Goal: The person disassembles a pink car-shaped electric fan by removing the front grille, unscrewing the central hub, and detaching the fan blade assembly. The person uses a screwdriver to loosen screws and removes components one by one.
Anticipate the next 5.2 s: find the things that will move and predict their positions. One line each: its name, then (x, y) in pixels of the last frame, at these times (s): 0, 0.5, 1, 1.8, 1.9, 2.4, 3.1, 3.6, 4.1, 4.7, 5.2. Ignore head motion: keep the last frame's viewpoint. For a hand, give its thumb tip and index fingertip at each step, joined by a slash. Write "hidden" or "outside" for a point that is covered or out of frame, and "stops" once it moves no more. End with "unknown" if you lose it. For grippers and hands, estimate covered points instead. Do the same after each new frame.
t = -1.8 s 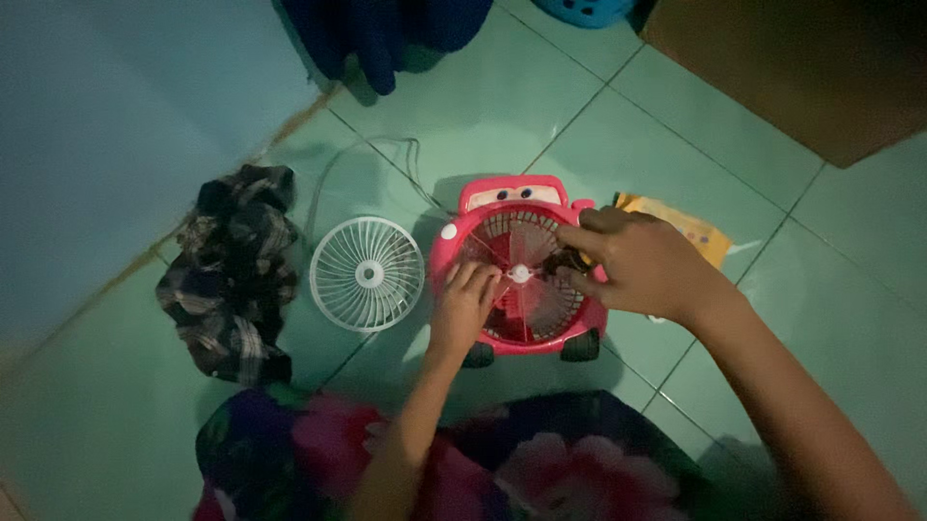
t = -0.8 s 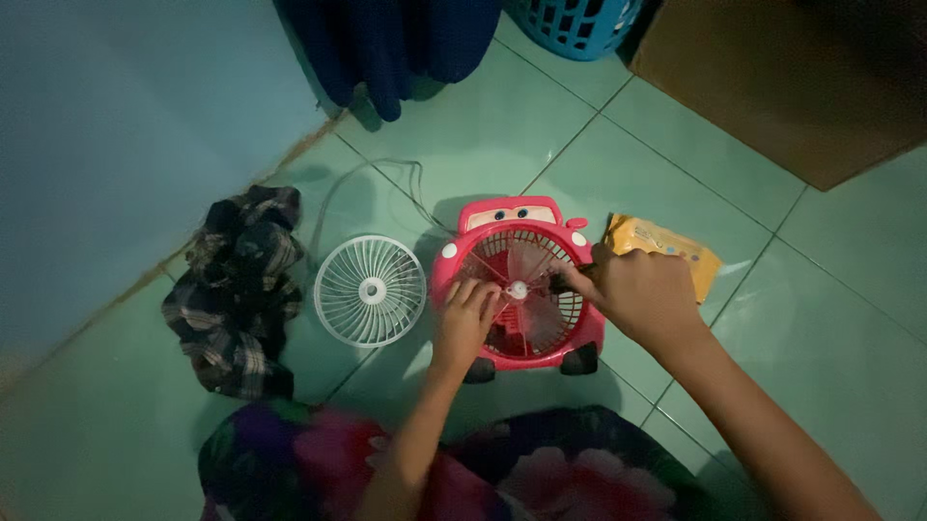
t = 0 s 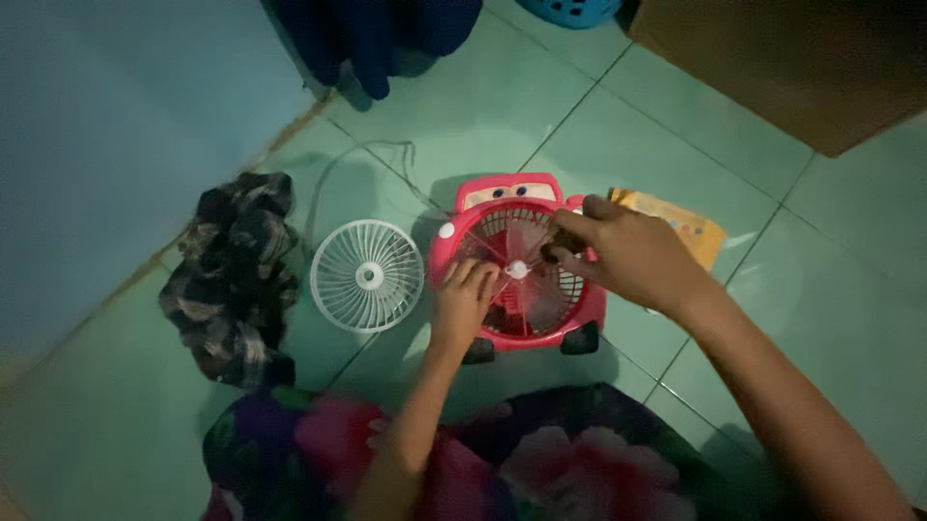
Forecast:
black and yellow screwdriver: (565, 245) (569, 243) (564, 244) (561, 249) (557, 257) (559, 249) (556, 256) (566, 247) (578, 240) (638, 249) (641, 272)
left hand: (494, 277)/(493, 269) (495, 277)/(493, 269) (495, 278)/(492, 269) (495, 277)/(492, 269) (495, 278)/(491, 269) (496, 277)/(491, 269) (496, 275)/(491, 269) (497, 276)/(492, 268) (496, 276)/(493, 268) (497, 275)/(492, 265) (568, 285)/(555, 256)
right hand: (555, 258)/(557, 230) (555, 252)/(570, 216) (546, 249)/(596, 224) (549, 264)/(560, 226) (548, 275)/(545, 240) (549, 262)/(561, 223) (552, 277)/(548, 235) (550, 263)/(568, 222) (567, 258)/(575, 222) (678, 230)/(678, 231) (688, 257)/(681, 269)

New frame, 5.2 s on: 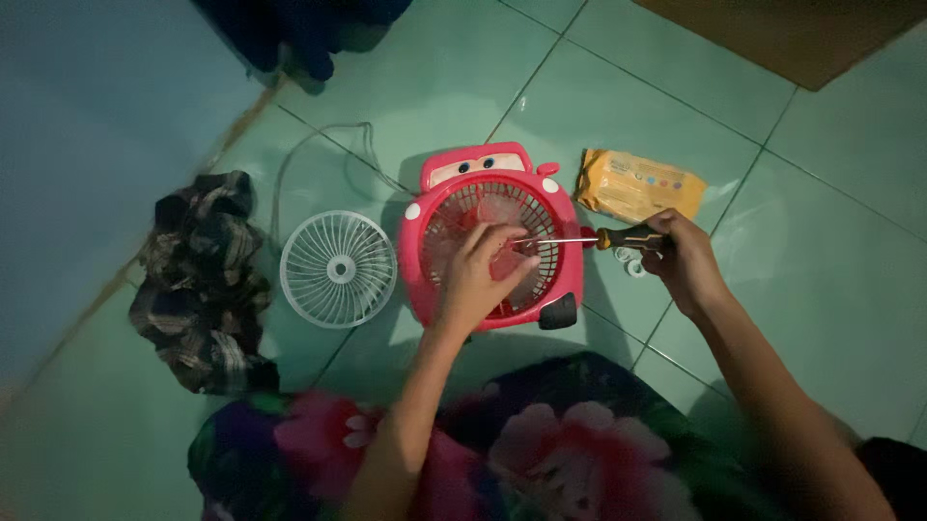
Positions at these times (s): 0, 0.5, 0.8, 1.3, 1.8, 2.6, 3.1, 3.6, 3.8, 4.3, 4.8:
black and yellow screwdriver: (614, 239) (641, 233) (679, 237) (700, 247) (700, 251) (681, 243) (613, 233) (548, 217) (531, 218) (520, 221) (523, 219)
tiny metal screw: (521, 242) (533, 240) (582, 230) hidden hidden hidden hidden hidden hidden hidden hidden
left hand: (536, 261)/(521, 233) (534, 247)/(523, 238) (579, 233)/(567, 228) (598, 215)/(594, 217) (592, 215)/(591, 215) (534, 196)/(530, 189) (502, 276)/(485, 252) (498, 268)/(487, 252) (496, 268)/(485, 250) (495, 266)/(486, 261) (496, 269)/(487, 259)
right hand: (659, 218)/(653, 232) (682, 223)/(673, 232) (716, 238)/(710, 254) (733, 251)/(724, 264) (735, 256)/(726, 267) (723, 239)/(718, 259) (653, 219)/(647, 228) (539, 221)/(563, 203) (521, 225)/(542, 206) (510, 231)/(528, 207) (512, 227)/(533, 207)

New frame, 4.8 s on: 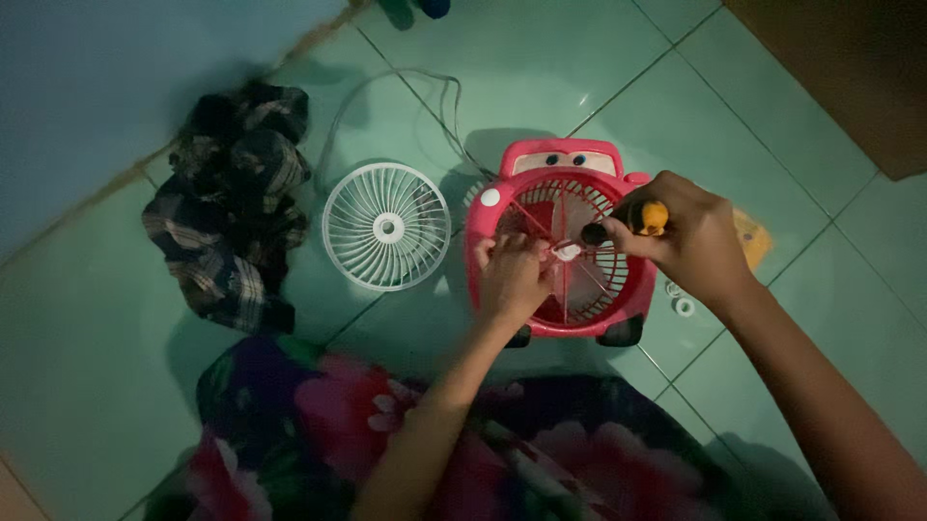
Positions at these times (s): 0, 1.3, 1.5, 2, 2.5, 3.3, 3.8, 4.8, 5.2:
black and yellow screwdriver: (620, 226) (599, 235) (602, 233) (591, 226) (588, 226) (600, 224) (598, 221) (594, 217) (597, 230)
right hand: (606, 231)/(634, 215) (596, 252)/(606, 238) (615, 265)/(604, 227) (570, 231)/(605, 204) (565, 242)/(600, 202) (583, 240)/(599, 206) (587, 229)/(616, 195) (570, 231)/(602, 201) (589, 249)/(593, 208)

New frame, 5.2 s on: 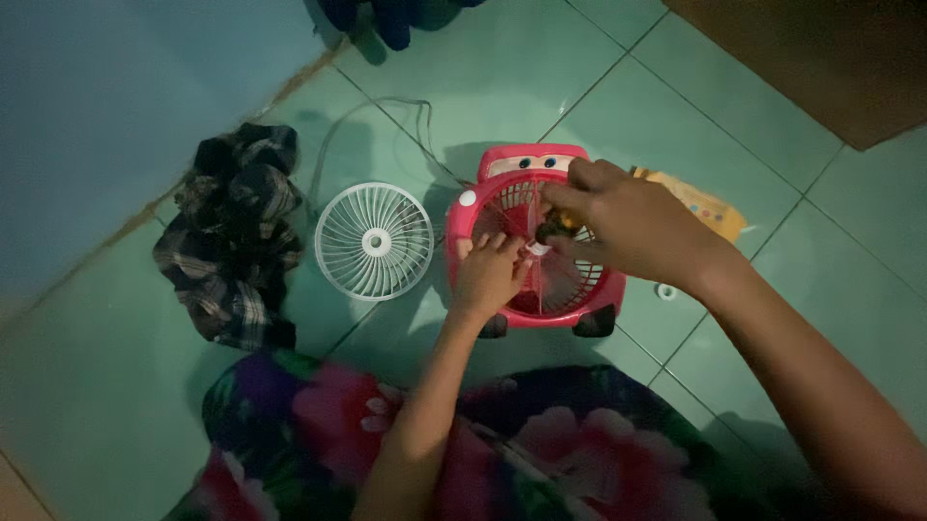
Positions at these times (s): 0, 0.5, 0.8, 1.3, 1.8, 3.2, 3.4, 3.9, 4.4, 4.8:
right hand: (551, 243)/(552, 204) (548, 231)/(571, 202) (556, 259)/(551, 201) (552, 259)/(547, 208) (550, 258)/(549, 205) (550, 248)/(570, 193) (554, 237)/(579, 200) (558, 239)/(569, 195) (554, 229)/(575, 186) (544, 256)/(560, 202)

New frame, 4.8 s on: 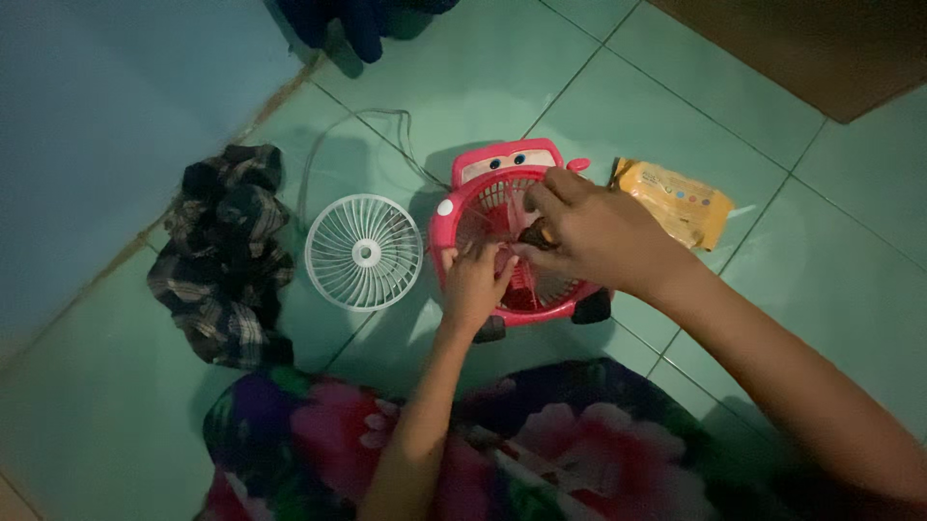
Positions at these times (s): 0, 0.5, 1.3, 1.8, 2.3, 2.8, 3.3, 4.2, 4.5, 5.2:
black and yellow screwdriver: (539, 233) (559, 236) (547, 217) (541, 217) (539, 214) (542, 217) (535, 221) (572, 212) stops
right hand: (525, 257)/(538, 203) (563, 258)/(547, 221) (534, 235)/(559, 207) (531, 234)/(554, 205) (528, 233)/(552, 201) (530, 235)/(555, 204) (526, 243)/(528, 198) (562, 228)/(581, 199) (574, 222)/(593, 195) (571, 225)/(591, 196)

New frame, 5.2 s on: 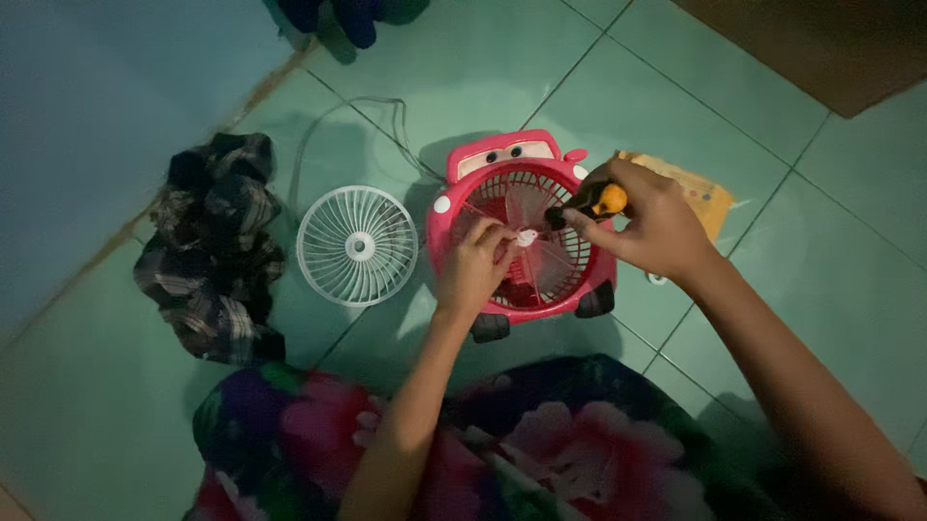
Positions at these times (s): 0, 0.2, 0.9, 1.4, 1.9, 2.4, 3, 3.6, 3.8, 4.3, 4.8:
black and yellow screwdriver: (579, 208) (612, 204) (712, 241) (726, 248) (737, 254) (741, 246) (743, 247) (734, 241) (715, 241) (681, 242) (704, 246)
small white hub cap: (526, 237) (526, 237) (526, 237) (526, 237) (526, 237) (526, 237) (526, 237) (526, 237) (526, 237) (529, 234) (515, 210)
tiny metal screw: (516, 236) (508, 232) (587, 230) hidden hidden hidden hidden hidden hidden hidden hidden
left hand: (514, 247)/(509, 237) (507, 234)/(499, 225) (584, 234)/(582, 221) (637, 212)/(653, 197) (624, 209)/(623, 213) (621, 212)/(619, 214) (626, 214)/(624, 217) (565, 182)/(556, 178) (489, 209)/(476, 222) (524, 238)/(504, 219) (516, 219)/(508, 203)
right hand: (572, 220)/(592, 190) (608, 208)/(629, 188) (758, 241)/(749, 253) (775, 254)/(761, 265) (784, 259)/(775, 271) (790, 250)/(777, 262) (792, 251)/(783, 263) (781, 248)/(765, 259) (764, 241)/(749, 255) (725, 240)/(709, 254) (746, 249)/(729, 262)

